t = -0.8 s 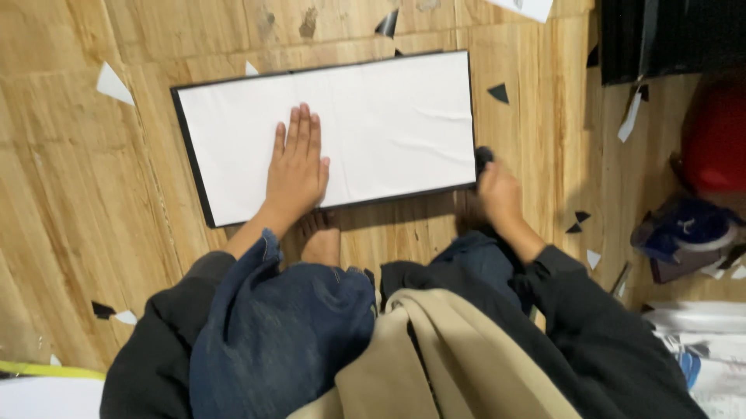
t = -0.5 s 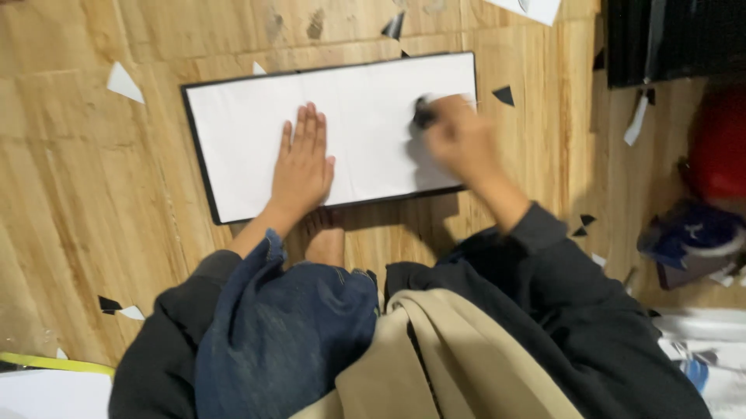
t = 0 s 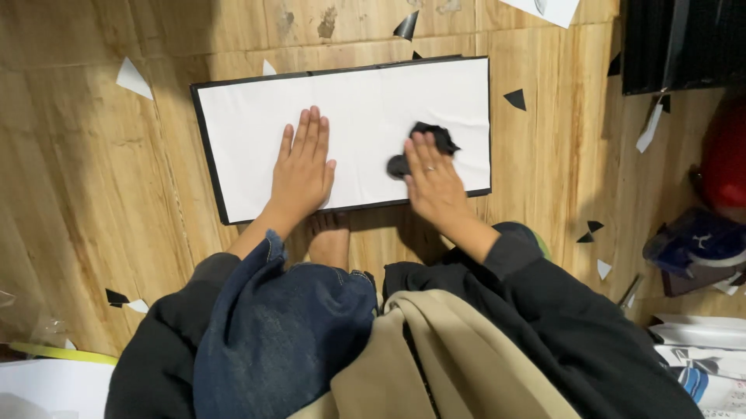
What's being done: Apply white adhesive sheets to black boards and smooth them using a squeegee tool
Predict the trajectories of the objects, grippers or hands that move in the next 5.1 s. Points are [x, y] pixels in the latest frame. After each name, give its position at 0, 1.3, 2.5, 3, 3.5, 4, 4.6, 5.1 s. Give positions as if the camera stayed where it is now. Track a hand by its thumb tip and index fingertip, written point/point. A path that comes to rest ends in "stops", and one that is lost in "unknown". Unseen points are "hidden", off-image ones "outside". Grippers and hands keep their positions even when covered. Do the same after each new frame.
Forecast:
black wiping cloth: [424, 147] [471, 126] [468, 73] [291, 164] [264, 154] [210, 87] [232, 104] [311, 87]
left hand: [334, 161]/[325, 120] [329, 162]/[319, 120] [216, 134]/[190, 104] [214, 141]/[194, 118] [197, 174]/[199, 153] [185, 179]/[194, 157] [199, 178]/[186, 161] [218, 176]/[201, 153]
right hand: [409, 176]/[406, 142] [455, 156]/[458, 120] [452, 97]/[455, 55] [300, 194]/[270, 177] [280, 189]/[251, 176] [219, 120]/[186, 102] [235, 139]/[205, 111] [307, 114]/[289, 91]

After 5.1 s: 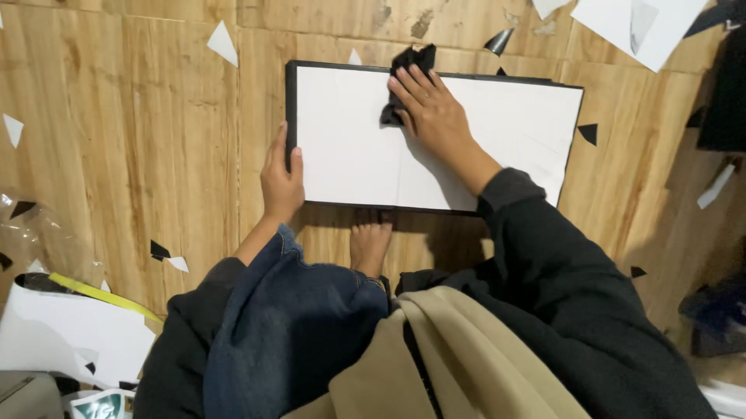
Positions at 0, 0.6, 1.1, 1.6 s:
black wiping cloth: [408, 81] [478, 97] [452, 235] [659, 172]
left hand: [297, 151]/[285, 124] [410, 176]/[413, 131] [426, 172]/[432, 129] [458, 194]/[475, 154]
right hand: [396, 107]/[387, 81] [457, 118]/[460, 95] [456, 239]/[452, 223] [613, 200]/[642, 188]

